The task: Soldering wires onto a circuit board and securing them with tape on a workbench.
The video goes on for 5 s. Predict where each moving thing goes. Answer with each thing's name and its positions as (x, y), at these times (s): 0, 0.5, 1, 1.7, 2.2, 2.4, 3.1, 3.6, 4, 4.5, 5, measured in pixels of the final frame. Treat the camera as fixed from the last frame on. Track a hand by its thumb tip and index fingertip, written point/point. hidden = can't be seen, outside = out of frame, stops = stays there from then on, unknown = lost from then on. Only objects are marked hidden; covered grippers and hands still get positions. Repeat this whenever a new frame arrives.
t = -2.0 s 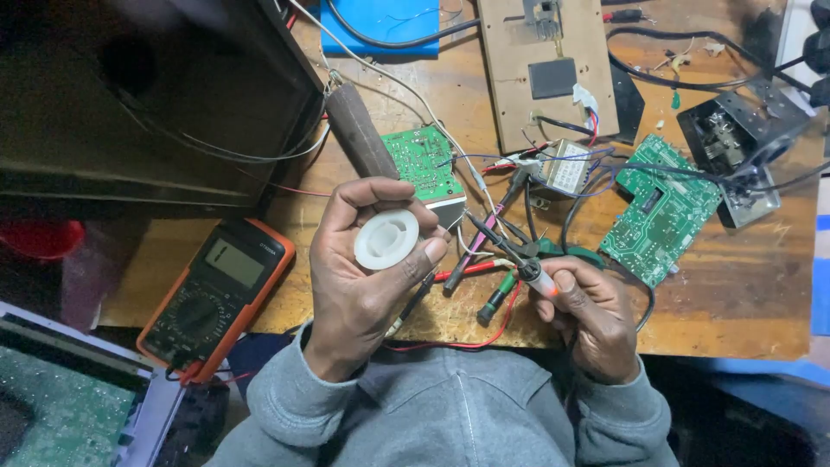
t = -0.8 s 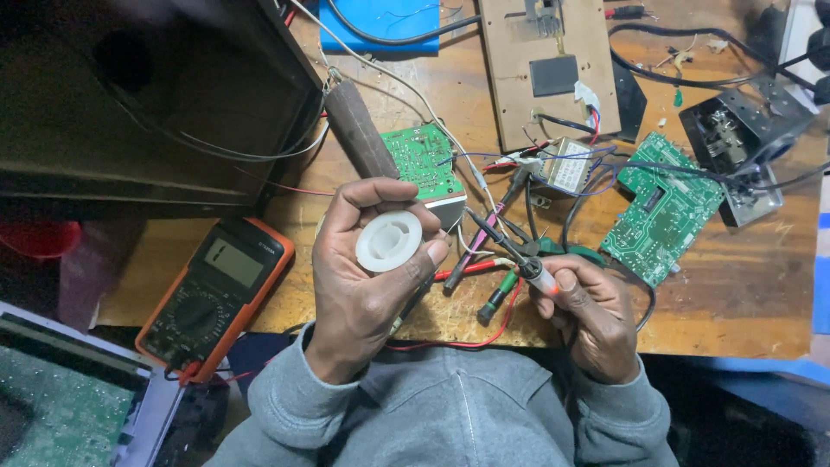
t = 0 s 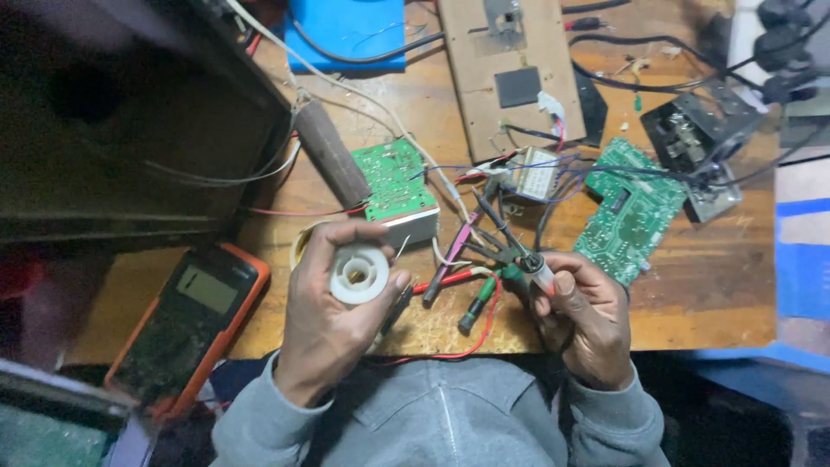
white solder wire spool: (358, 274) (382, 293) (389, 292) (375, 291) (352, 270) (363, 265) (373, 263) stops
soldering iron: (534, 266) (788, 230) (734, 174) (732, 178) (640, 231) (595, 256) (535, 266) stops
left hand: (406, 277)/(381, 235) (412, 297)/(408, 259) (409, 297)/(413, 255) (399, 298)/(385, 254) (368, 260)/(378, 237) (398, 256)/(394, 231) (418, 259)/(406, 228) stops
right hand: (562, 277)/(535, 264) (794, 234)/(807, 238) (730, 183)/(734, 177) (736, 190)/(733, 179) (805, 283)/(783, 287) (639, 269)/(633, 268) (573, 265)/(556, 267) stops

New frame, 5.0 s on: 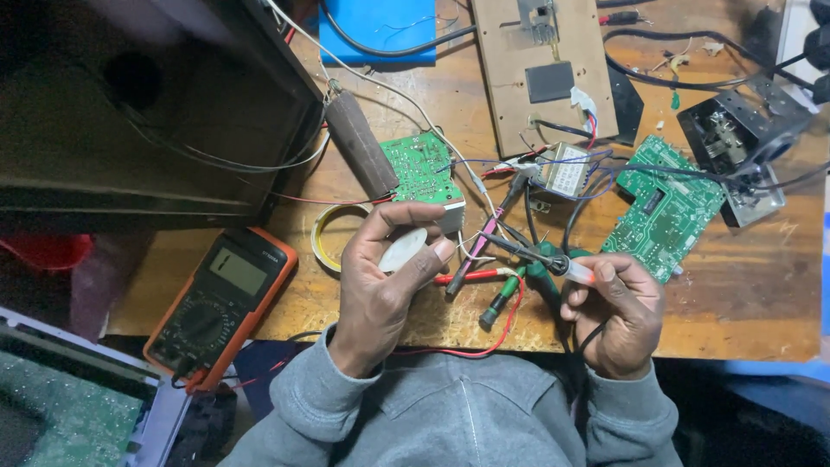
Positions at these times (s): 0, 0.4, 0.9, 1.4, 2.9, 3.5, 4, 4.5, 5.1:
white solder wire spool: (403, 250) (403, 250) (402, 250) (344, 252) (436, 321) (425, 298) (418, 308) (423, 306) (435, 304)
soldering iron: (564, 266) (564, 265) (564, 265) (602, 241) (618, 279) (660, 263) (641, 278) (666, 288) (652, 309)
short white wire: (467, 254) (467, 254) (467, 254) (467, 254) (494, 259) (490, 279) (486, 286) (476, 242) (450, 241)
left hand: (448, 246)/(438, 217) (448, 246)/(438, 217) (446, 245)/(437, 216) (351, 219)/(375, 213) (460, 279)/(457, 290) (473, 290)/(462, 300) (468, 299)/(449, 299) (481, 287)/(479, 272) (494, 286)/(494, 285)
right hand: (603, 265)/(583, 267) (602, 264)/(584, 266) (603, 264)/(584, 266) (616, 267)/(599, 250) (497, 278)/(544, 303) (510, 277)/(569, 295) (504, 281)/(561, 300) (519, 264)/(572, 301) (501, 277)/(555, 312)

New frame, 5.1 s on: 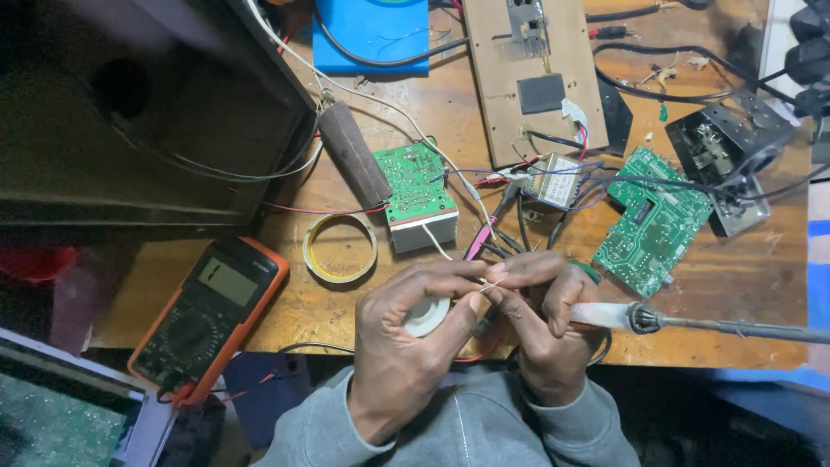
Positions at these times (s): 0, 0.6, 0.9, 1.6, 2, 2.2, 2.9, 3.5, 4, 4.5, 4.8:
white solder wire spool: (425, 314) (395, 309) stops
soldering iron: (641, 318) (573, 270) (559, 289) (556, 297) stops
short white wire: (441, 249) (429, 244) stops
left hand: (484, 295)/(485, 294) (460, 295)/(453, 305) (459, 292)/(451, 304) stops
right hand: (492, 286)/(546, 320) (581, 285)/(575, 260) (575, 295)/(565, 278) (572, 305)/(564, 285) (572, 306)/(563, 285) stops

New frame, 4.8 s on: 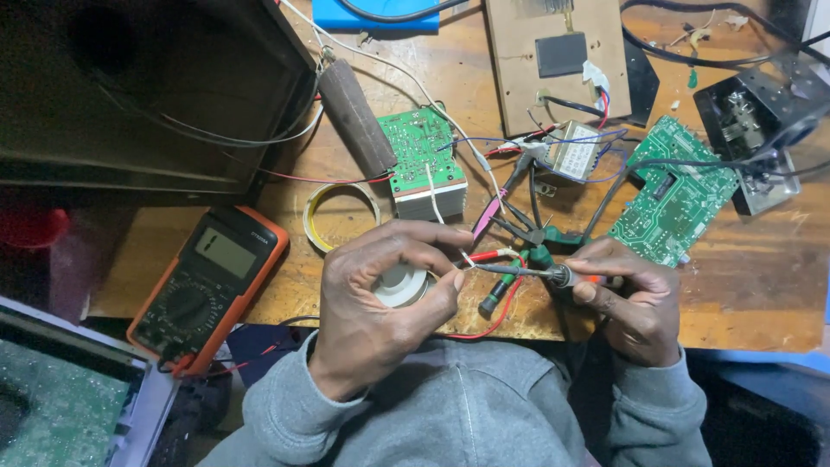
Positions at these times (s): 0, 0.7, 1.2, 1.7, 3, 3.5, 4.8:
white solder wire spool: (399, 282) (399, 281) (400, 281) (401, 282) (403, 279) (404, 281) (362, 251)
soldering iron: (562, 276) (561, 275) (559, 275) (560, 276) (560, 276) (559, 276) (697, 211)
short white wire: (437, 213) (438, 213) (438, 212) (439, 211) (442, 213) (444, 213) (484, 218)
left hand: (465, 271)/(455, 283) (466, 267)/(457, 282) (465, 269)/(456, 283) (468, 269)/(457, 281) (469, 266)/(460, 281) (472, 268)/(465, 280) (425, 242)/(417, 252)
right hand: (578, 289)/(576, 263) (578, 288)/(576, 264) (578, 286)/(575, 264) (577, 288)/(575, 262) (578, 288)/(575, 264) (577, 288)/(575, 265) (529, 233)/(596, 255)

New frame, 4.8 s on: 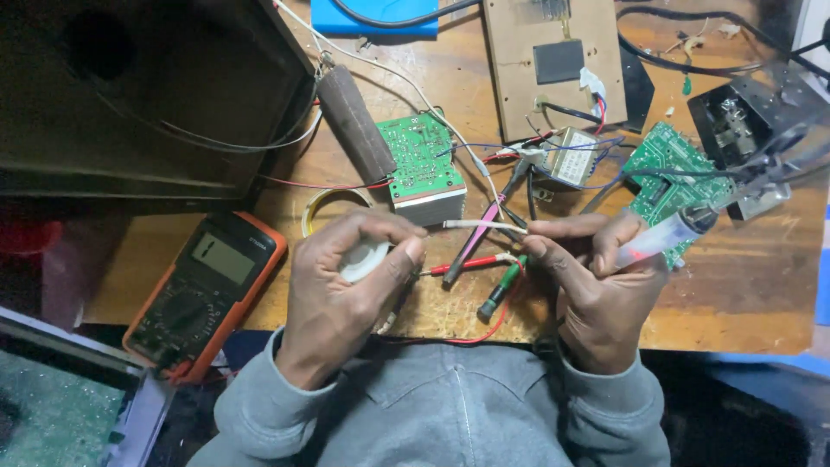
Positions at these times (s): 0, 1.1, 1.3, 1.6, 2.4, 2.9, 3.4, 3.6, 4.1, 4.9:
white solder wire spool: (363, 259) (400, 289) (397, 289) (394, 293) (388, 291) stops
soldering iron: (694, 221) (551, 266) (563, 281) (561, 293) (556, 296) stops
short white wire: (484, 224) (456, 221) (450, 221) (449, 224) (441, 224) stops
left hand: (426, 250)/(418, 260) (473, 267)/(468, 266) (470, 265)/(465, 267) (467, 272)/(461, 278) (459, 268)/(454, 278) (457, 269)/(451, 279) (459, 268)/(454, 281) (457, 270)/(452, 283) (457, 269)/(451, 282) (456, 267)/(451, 276)
right hand: (528, 240)/(594, 262) (579, 292)/(562, 251) (575, 290)/(571, 279) (592, 306)/(574, 287) (589, 308)/(573, 288) (584, 309)/(571, 289) (583, 309)/(570, 288) (582, 309)/(571, 288) (581, 308)/(570, 287) (581, 303)/(568, 285)

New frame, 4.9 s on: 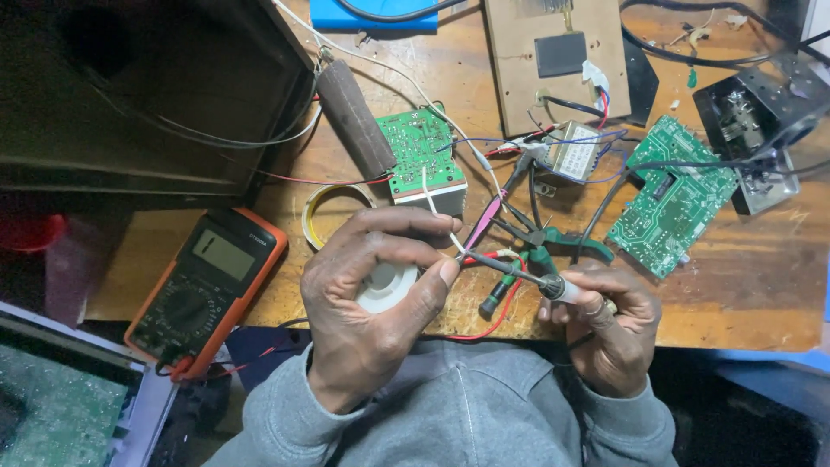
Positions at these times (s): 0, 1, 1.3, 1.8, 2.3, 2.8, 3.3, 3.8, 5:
white solder wire spool: (385, 283) (456, 315) (442, 299) (420, 272) (399, 248) stops
soldering iron: (554, 287) (656, 215) (670, 226) (713, 174) (739, 188) (756, 207) (805, 274) (784, 303) (732, 297)
short white wire: (434, 211) (552, 235) (544, 232) (449, 248) (519, 241) (593, 212) (594, 224) (597, 260) (587, 243)
small transformer with leads: (573, 152) (573, 152) (573, 152) (573, 152) (571, 146) (587, 146) (595, 147) stops
left hand: (452, 259)/(446, 268) (514, 308)/(500, 313) (491, 260)/(485, 239) (444, 225)/(445, 223) (513, 249)/(505, 251) (591, 219)/(591, 213) (583, 221)/(574, 230) (591, 267)/(566, 279) (579, 247)/(559, 256)
right hand: (582, 296)/(568, 278) (530, 249)/(592, 260) (513, 245)/(585, 262) (594, 163)/(631, 212) (584, 184)/(650, 217) (600, 199)/(666, 236) (618, 234)/(694, 275) (611, 246)/(681, 293) (619, 276)/(666, 301)

